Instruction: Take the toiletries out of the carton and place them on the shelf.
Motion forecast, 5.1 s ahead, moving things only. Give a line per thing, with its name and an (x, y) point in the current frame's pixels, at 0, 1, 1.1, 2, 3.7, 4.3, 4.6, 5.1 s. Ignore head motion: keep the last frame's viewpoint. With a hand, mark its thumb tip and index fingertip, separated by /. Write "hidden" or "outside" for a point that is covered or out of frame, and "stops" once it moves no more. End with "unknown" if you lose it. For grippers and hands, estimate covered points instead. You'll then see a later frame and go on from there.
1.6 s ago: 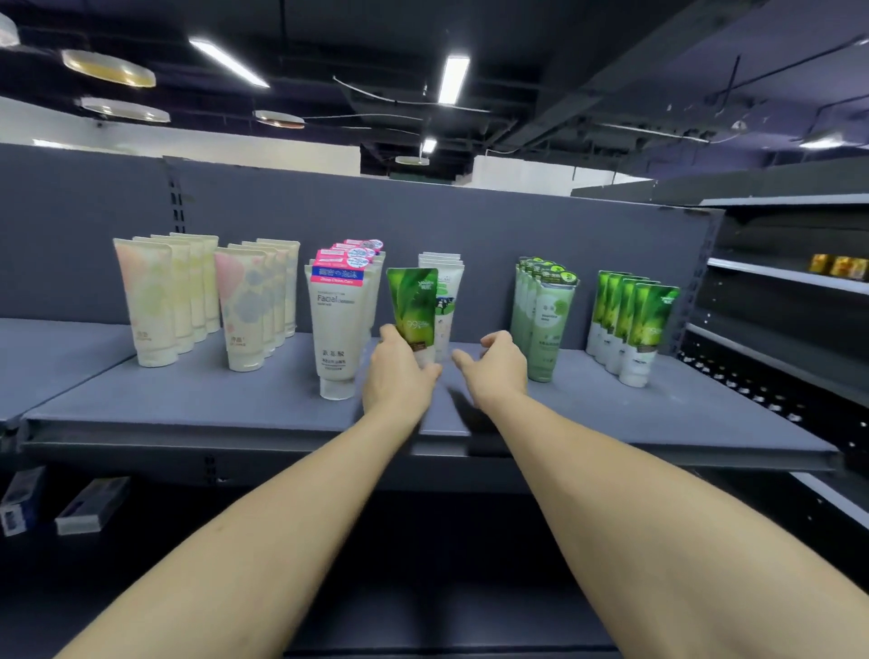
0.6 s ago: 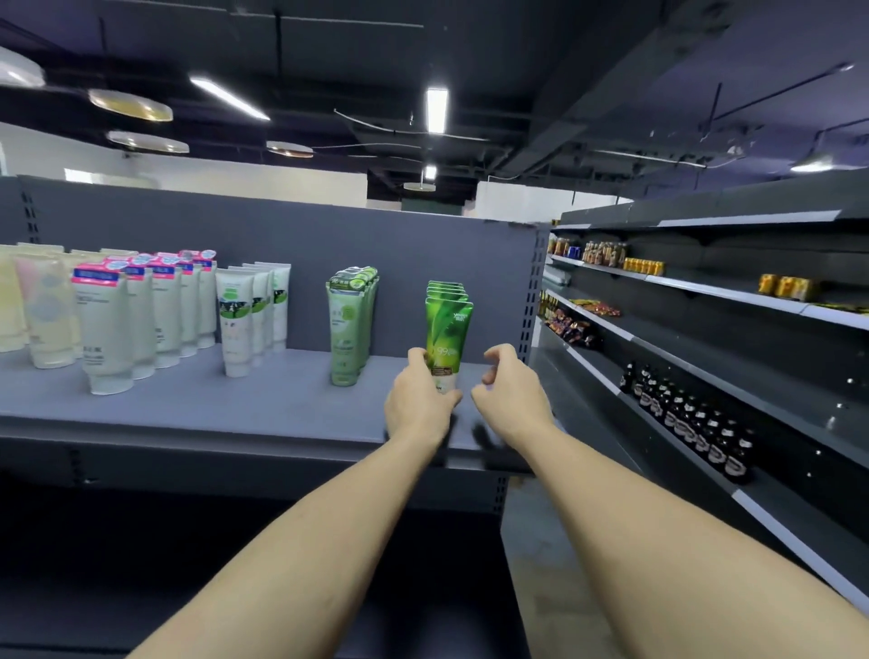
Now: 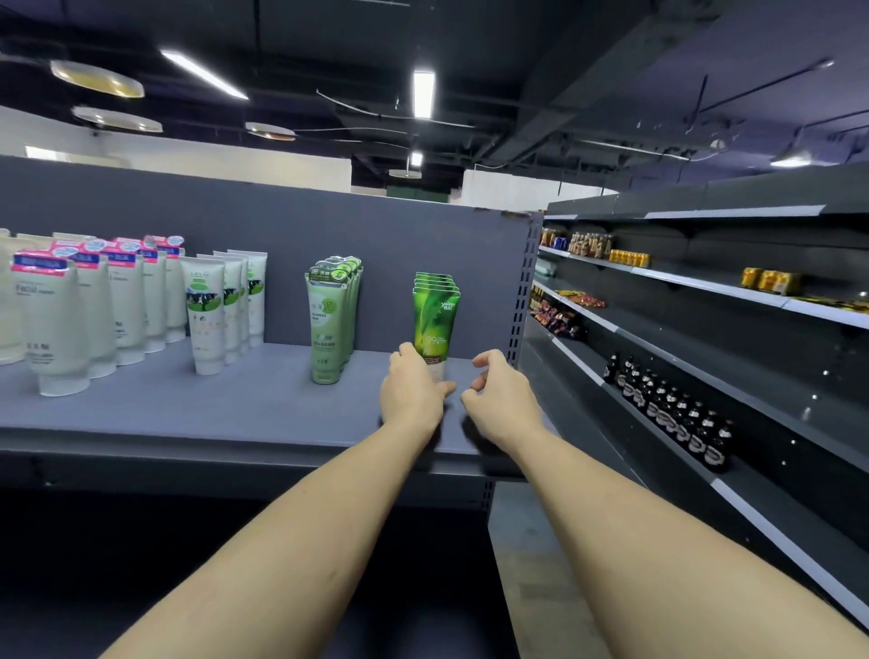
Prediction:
left hand: (449, 381)/(417, 362) (201, 573)/(182, 580) (143, 646)/(132, 643) outside outside outside outside outside
right hand: (476, 390)/(475, 363) (271, 527)/(309, 520) (232, 580)/(285, 561) outside outside outside outside outside

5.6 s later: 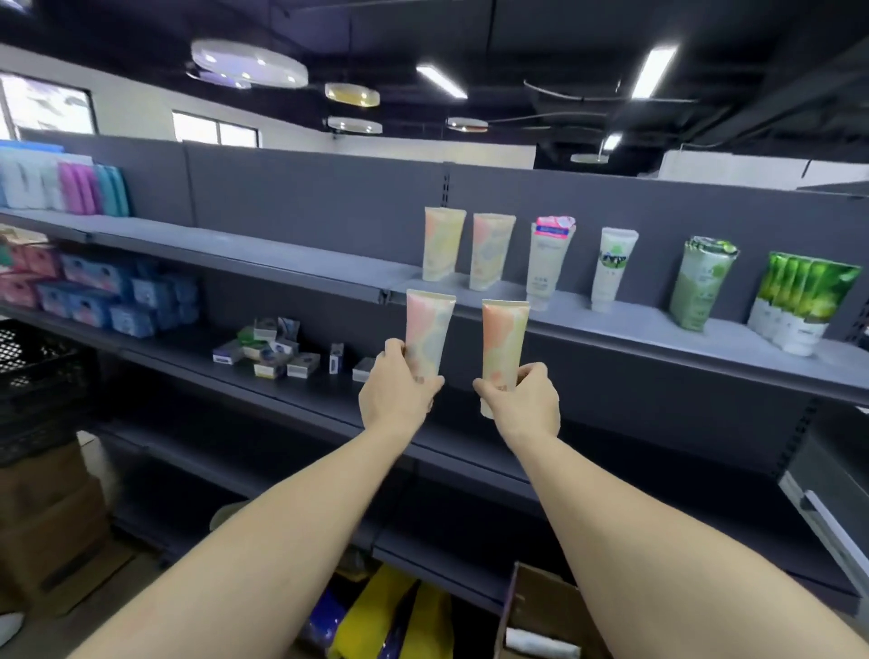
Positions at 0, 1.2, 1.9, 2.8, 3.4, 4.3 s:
pastel pink and blue tube: (426, 337) (421, 228) (387, 222) (395, 220) (467, 240) (481, 249)
pastel orange and yellow tube: (502, 351) (491, 247) (432, 244) stops
left hand: (437, 375)/(406, 350) (424, 253)/(412, 239) (394, 248)/(381, 235) (409, 247)/(390, 234) (484, 267)/(461, 256) (489, 278)/(473, 265)
right hand: (481, 379)/(514, 378) (472, 262)/(495, 268) (415, 260)/(444, 262) (412, 262)/(449, 265) (506, 266)/(506, 271) (508, 277)/(507, 282)

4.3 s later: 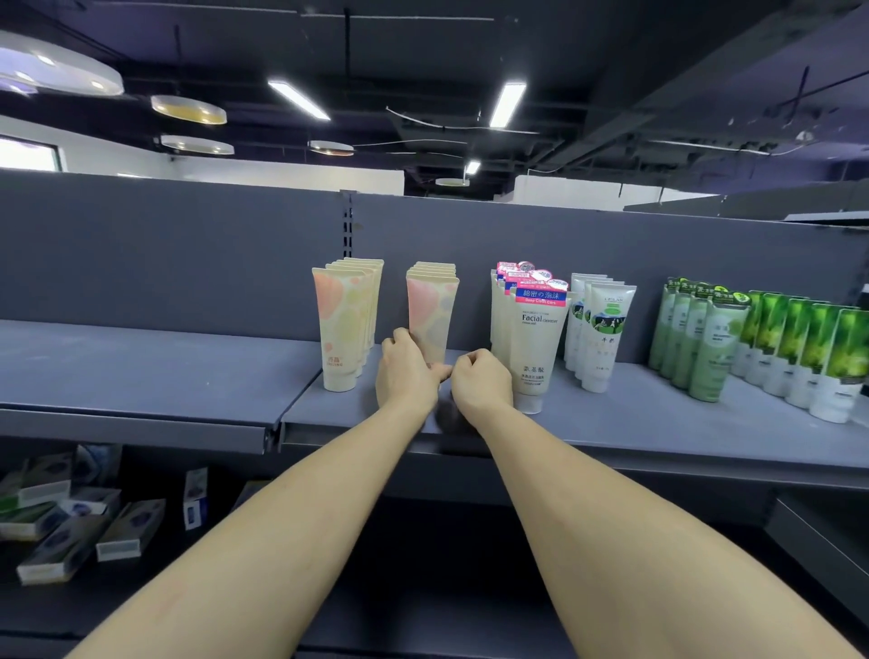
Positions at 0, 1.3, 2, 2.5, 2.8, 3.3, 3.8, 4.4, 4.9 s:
left hand: (443, 366)/(413, 347) outside outside outside outside outside outside outside outside
right hand: (470, 360)/(466, 363) outside outside outside outside outside outside outside outside

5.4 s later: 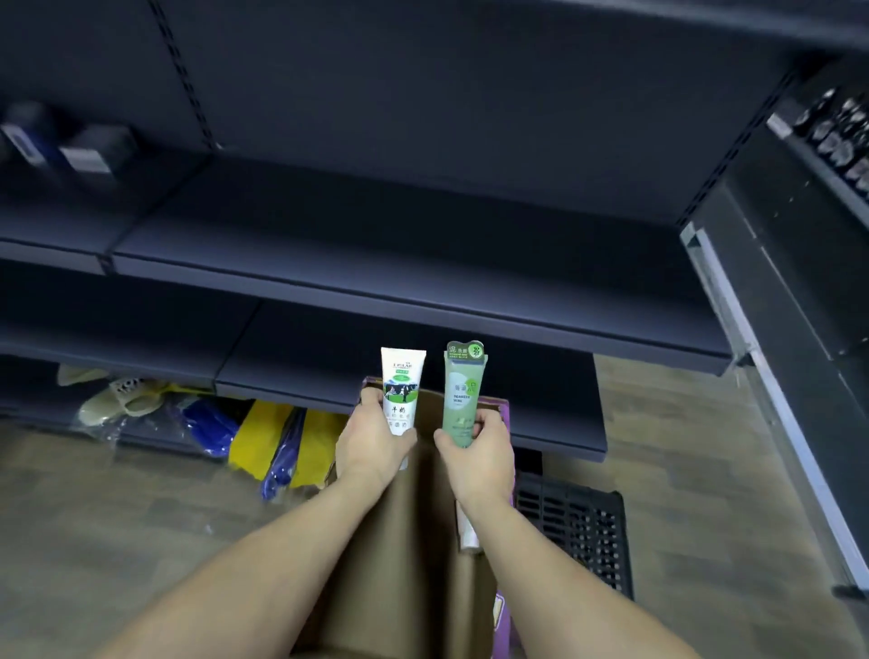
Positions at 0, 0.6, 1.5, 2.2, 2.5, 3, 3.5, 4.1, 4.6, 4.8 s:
white milk tube with cow print: (401, 394) (433, 159) outside outside outside outside stops
pale green tube: (462, 395) (539, 209) outside outside outside outside outside stops
left hand: (410, 429)/(385, 404) (444, 230)/(402, 187) outside outside outside outside outside (418, 371)/(420, 372) (401, 500)/(399, 507) (401, 511)/(396, 514)
right hand: (437, 432)/(462, 421) (501, 264)/(550, 243) outside outside outside outside outside (468, 369)/(487, 362) (437, 514)/(456, 507) (450, 524)/(473, 514)

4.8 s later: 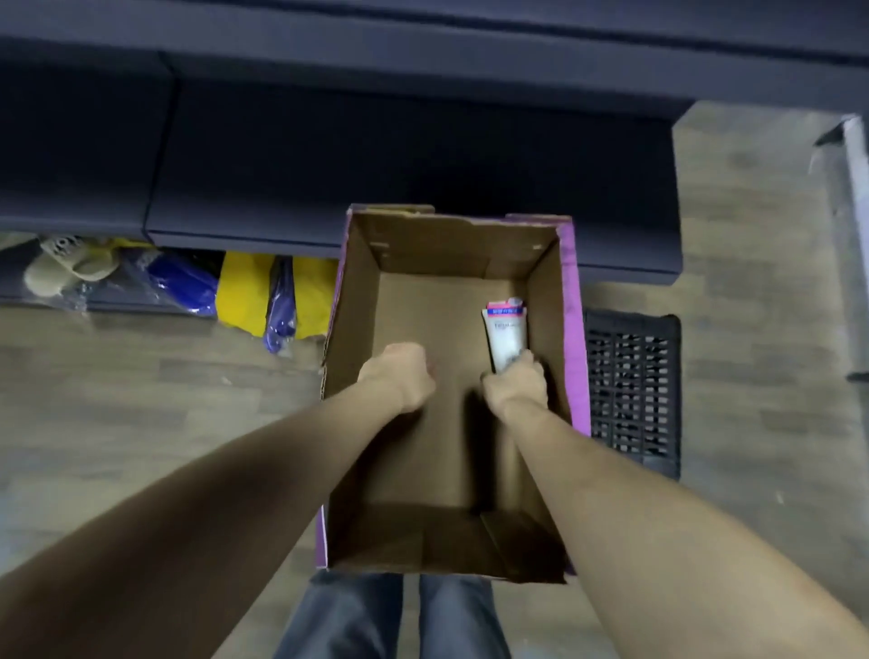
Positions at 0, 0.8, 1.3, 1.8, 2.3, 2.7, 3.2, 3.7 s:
white facial wash tube with pink and blue label: (505, 338) (498, 346) (476, 278) (506, 67) hidden hidden hidden hidden
left hand: (429, 374)/(423, 374) (434, 386)/(427, 386) (426, 335)/(419, 329) (341, 194)/(331, 146) unknown
right hand: (491, 376)/(517, 360) (468, 365)/(510, 350) (461, 331)/(499, 287) (493, 185)/(619, 5) unknown

